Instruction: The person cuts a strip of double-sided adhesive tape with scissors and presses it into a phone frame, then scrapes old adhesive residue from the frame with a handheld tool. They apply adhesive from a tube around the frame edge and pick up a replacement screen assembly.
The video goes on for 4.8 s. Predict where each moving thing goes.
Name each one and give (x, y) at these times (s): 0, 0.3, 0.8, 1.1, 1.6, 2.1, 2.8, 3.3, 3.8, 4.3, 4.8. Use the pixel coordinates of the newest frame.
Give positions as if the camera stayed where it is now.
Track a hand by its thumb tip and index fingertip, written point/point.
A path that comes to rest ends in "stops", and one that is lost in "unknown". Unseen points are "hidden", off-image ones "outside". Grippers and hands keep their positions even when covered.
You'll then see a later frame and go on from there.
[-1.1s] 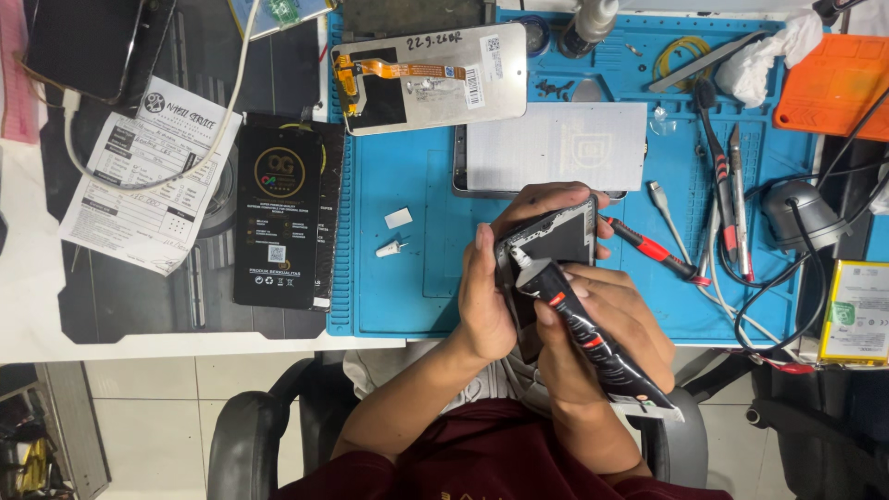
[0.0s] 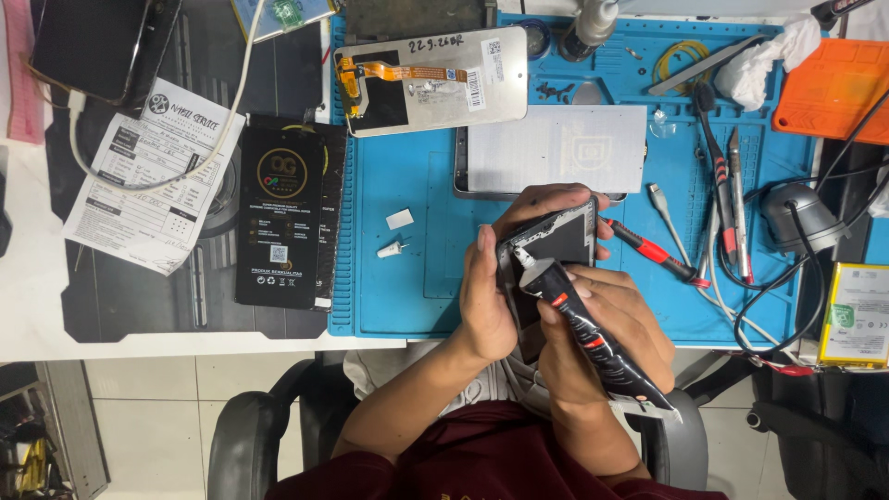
phone frame: (553, 271) (552, 271) (553, 270) (552, 271) (552, 272) (538, 284) stops
black adhesive tube: (589, 337) (584, 342) (585, 342) (586, 342) (586, 345) (643, 314) (632, 312) (623, 315) (626, 311) (634, 310) (636, 312)
left hand: (474, 222)/(581, 210) (475, 226)/(581, 210) (476, 224)/(581, 209) (477, 223)/(580, 210) (472, 224)/(576, 211) (447, 229)/(554, 193) (446, 234)/(551, 199) (448, 233)/(553, 199) (447, 234)/(551, 198) (447, 236)/(554, 200) (450, 236)/(555, 205)
right hand: (538, 294)/(576, 288) (536, 300)/(574, 293) (535, 304)/(572, 297) (534, 305)/(570, 298) (536, 309)/(574, 299) (589, 270)/(632, 264) (577, 267)/(617, 264) (566, 276)/(608, 269) (572, 271)/(612, 263) (581, 270)/(620, 261) (584, 267)/(624, 263)

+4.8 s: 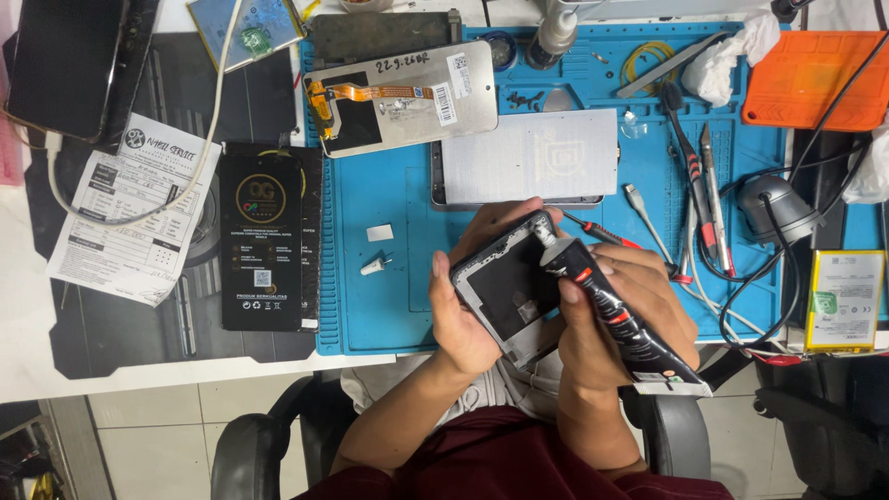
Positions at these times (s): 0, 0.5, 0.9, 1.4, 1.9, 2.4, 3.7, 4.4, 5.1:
phone frame: (521, 293) (521, 292) (521, 293) (521, 293) (521, 293) (521, 292) (520, 293) (536, 314) (536, 326)
black adhesive tube: (615, 314) (614, 315) (620, 314) (618, 316) (617, 315) (623, 313) (624, 323) (687, 299) (696, 316)
screen assembly with orange flex cable: (401, 99) (401, 99) (401, 99) (401, 99) (401, 99) (401, 99) (401, 99) (401, 99) (440, 101)
left hand: (430, 250)/(531, 211) (430, 250)/(530, 214) (431, 250)/(531, 214) (429, 251)/(530, 215) (429, 251)/(532, 210) (429, 252)/(532, 210) (428, 248)/(529, 211) (410, 365)/(459, 229) (423, 153)/(463, 26)
right hand: (562, 273)/(601, 266) (562, 274)/(601, 269) (564, 272)/(604, 266) (565, 266)/(606, 264) (566, 272)/(606, 266) (570, 271)/(607, 267) (586, 286)/(618, 284) (675, 274)/(651, 249) (666, 287)/(672, 273)

